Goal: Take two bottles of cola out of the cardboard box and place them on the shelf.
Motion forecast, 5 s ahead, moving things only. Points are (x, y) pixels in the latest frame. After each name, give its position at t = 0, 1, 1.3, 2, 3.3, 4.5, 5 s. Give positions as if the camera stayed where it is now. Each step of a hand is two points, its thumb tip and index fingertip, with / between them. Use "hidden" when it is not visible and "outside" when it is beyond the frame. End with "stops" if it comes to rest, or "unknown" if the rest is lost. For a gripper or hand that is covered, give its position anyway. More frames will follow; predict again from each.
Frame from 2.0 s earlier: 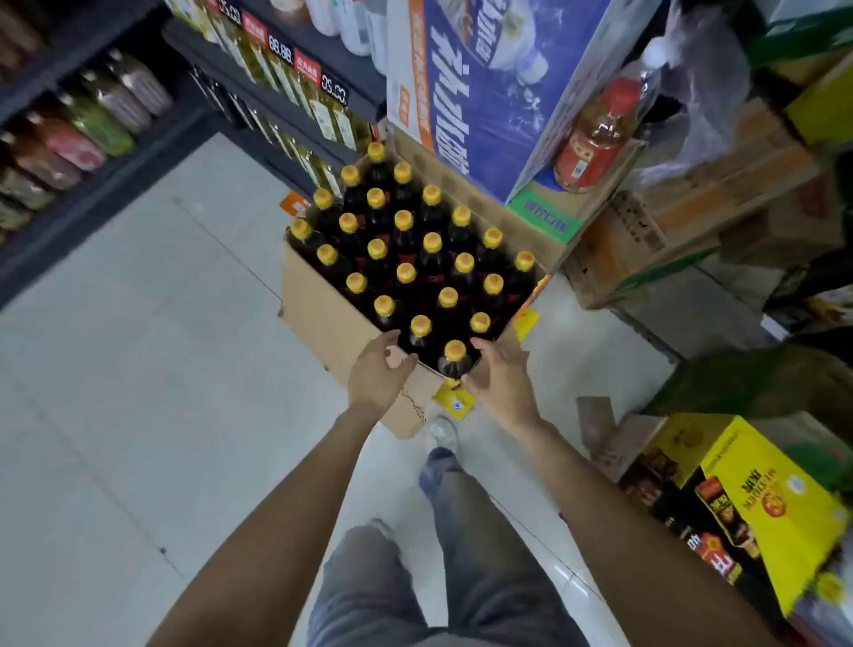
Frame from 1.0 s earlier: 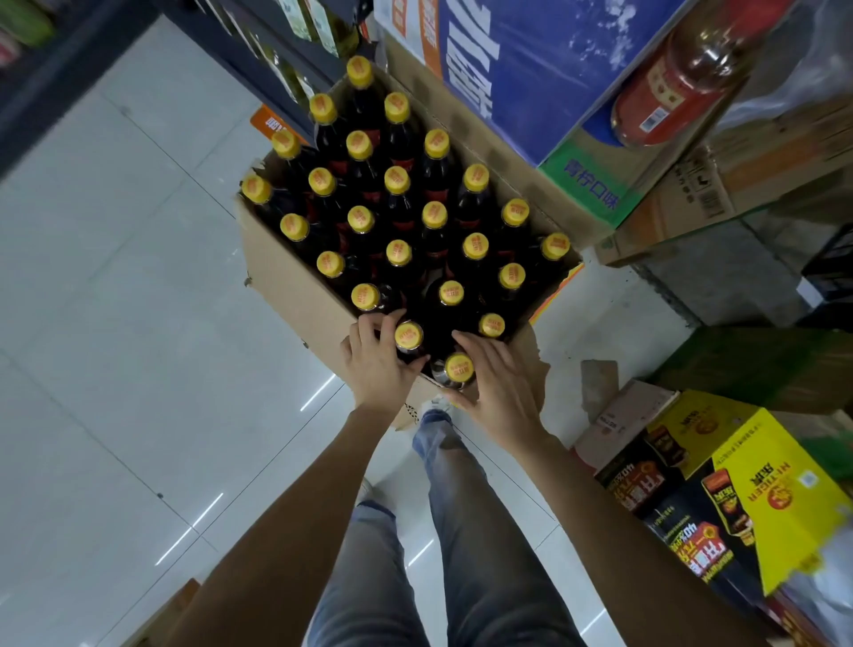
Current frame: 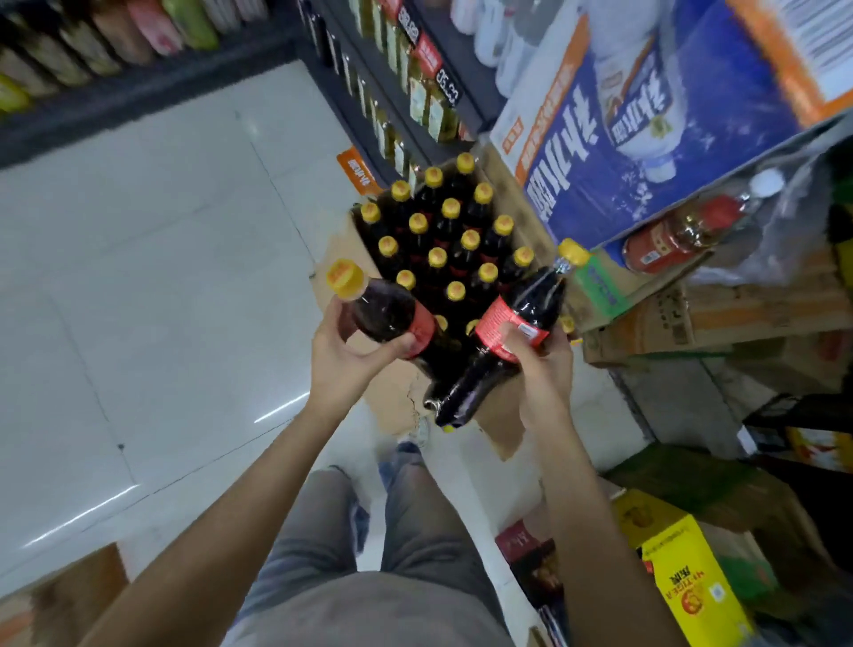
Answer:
cola bottle with yellow cap: (403, 324) outside outside hidden hidden hidden hidden
cola bottle with yellow cap: (507, 336) outside outside hidden hidden hidden hidden
left hand: (416, 337)/(378, 299) outside outside unknown
right hand: (494, 329)/(515, 306) outside outside unknown

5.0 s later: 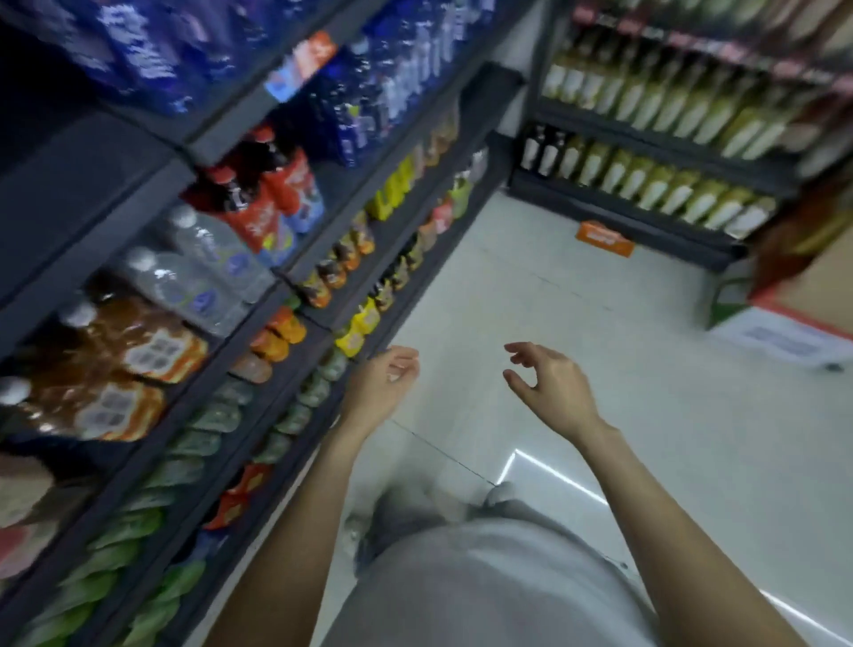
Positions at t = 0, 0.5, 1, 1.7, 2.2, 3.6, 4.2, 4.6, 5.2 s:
cola bottle with yellow cap: hidden outside outside outside outside outside (790, 219) (541, 380) outside
cola bottle with yellow cap: hidden outside outside outside outside outside (774, 168) (527, 279) outside
left hand: (417, 370)/(421, 362) (688, 280)/(691, 282) outside outside outside outside (783, 179)/(730, 187) (540, 331)/(487, 363) outside
right hand: (507, 370)/(507, 347) (795, 376)/(792, 369) outside outside outside outside (733, 146)/(725, 145) (499, 308)/(465, 271) outside

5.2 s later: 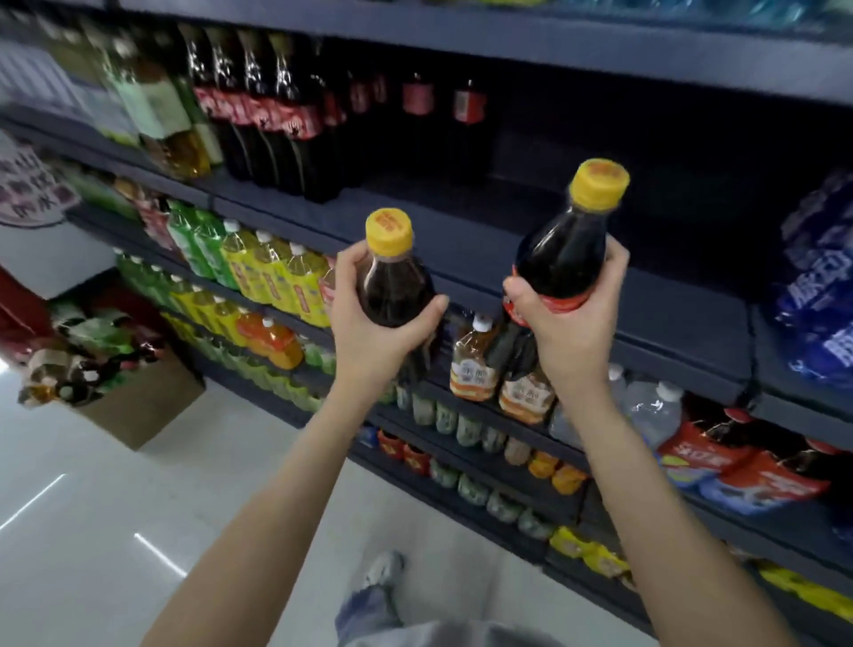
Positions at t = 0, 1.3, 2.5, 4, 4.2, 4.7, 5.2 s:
cola bottle with yellow cap: (397, 304) (485, 132) (508, 125) stops
cola bottle with yellow cap: (550, 277) (541, 143) stops
left hand: (440, 296)/(389, 256) (504, 144)/(464, 112) (501, 179)/(488, 158) unknown
right hand: (509, 279)/(572, 239) (501, 161)/(559, 144) (515, 202)/(563, 172) unknown

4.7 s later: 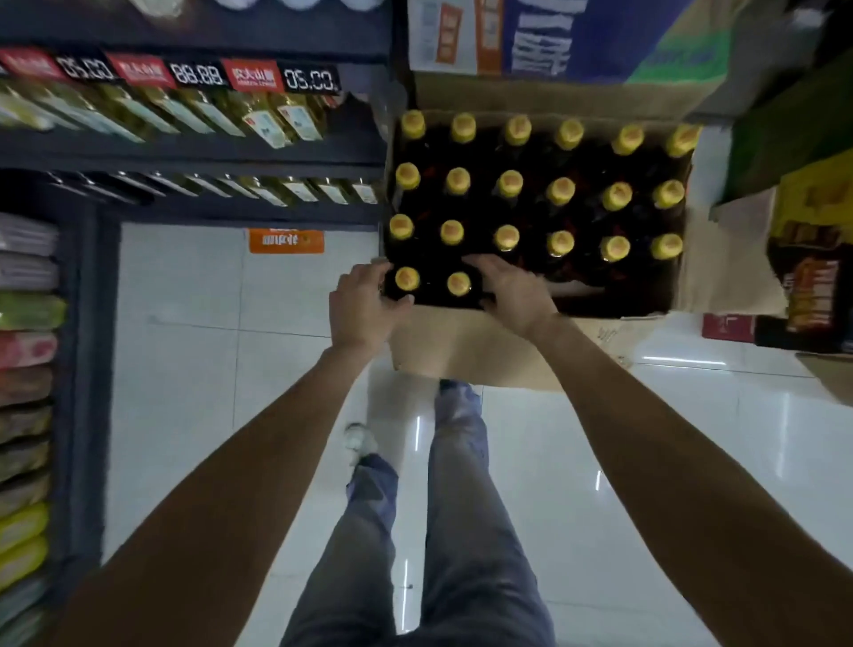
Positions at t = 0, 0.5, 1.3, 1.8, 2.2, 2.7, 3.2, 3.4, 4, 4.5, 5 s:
cola bottle with yellow cap: (404, 285) (414, 285) (346, 276) outside outside outside hidden hidden hidden hidden hidden
cola bottle with yellow cap: (458, 291) (472, 289) (502, 237) outside outside outside hidden hidden hidden hidden hidden
left hand: (410, 299)/(391, 274) (439, 291)/(399, 271) (352, 291)/(302, 257) outside outside unknown
right hand: (486, 299)/(468, 256) (485, 295)/(458, 254) (469, 259)/(505, 188) outside outside unknown

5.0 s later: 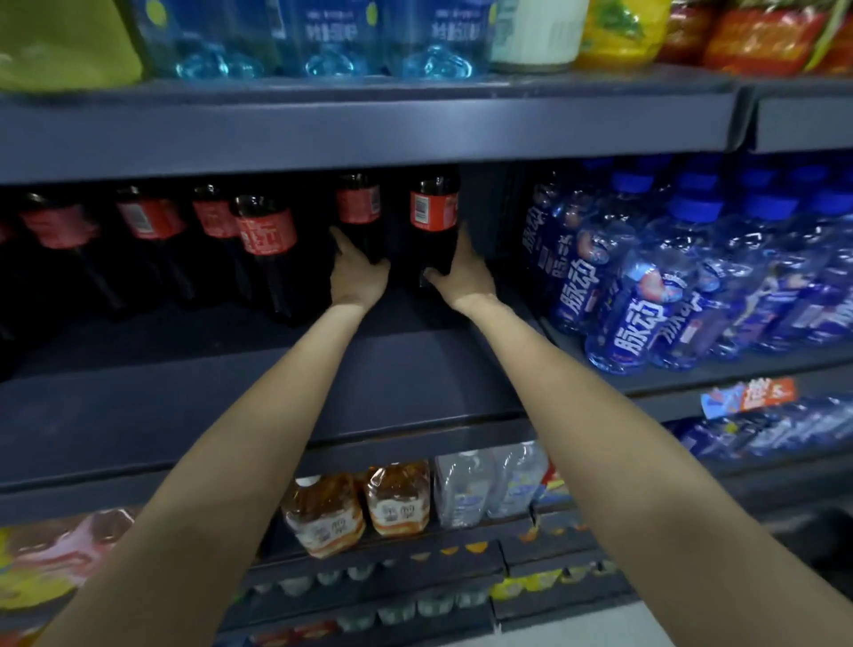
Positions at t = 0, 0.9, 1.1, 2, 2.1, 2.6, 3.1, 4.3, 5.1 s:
cola bottle with yellow cap: hidden hidden hidden hidden hidden hidden hidden outside (549, 303)
left hand: (381, 261)/(328, 228) outside outside unknown
right hand: (425, 269)/(463, 219) outside outside unknown

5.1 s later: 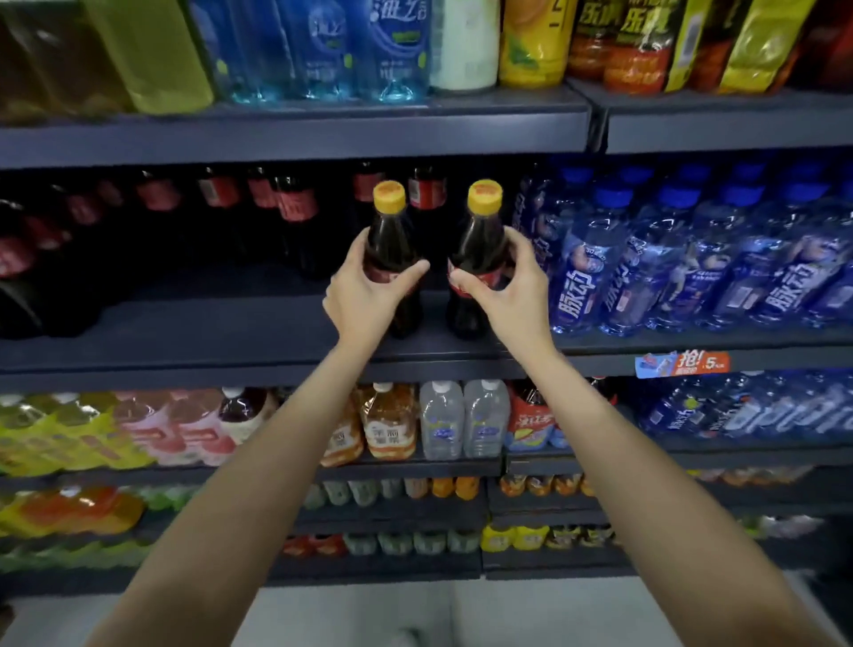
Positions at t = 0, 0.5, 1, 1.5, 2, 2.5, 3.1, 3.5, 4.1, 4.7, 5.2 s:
cola bottle with yellow cap: (392, 261) (384, 239) (387, 202) (388, 205) (394, 201) hidden hidden hidden hidden hidden hidden
cola bottle with yellow cap: (476, 261) (474, 241) (468, 195) (469, 195) (472, 190) hidden hidden hidden hidden hidden hidden
left hand: (428, 253)/(374, 227) (412, 254)/(373, 238) (412, 215)/(377, 199) (416, 241)/(372, 206) (507, 299)/(512, 285) outside outside unknown
right hand: (452, 274)/(492, 232) (451, 279)/(501, 232) (452, 222)/(488, 193) (456, 229)/(496, 195) (545, 315)/(550, 302) outside unknown

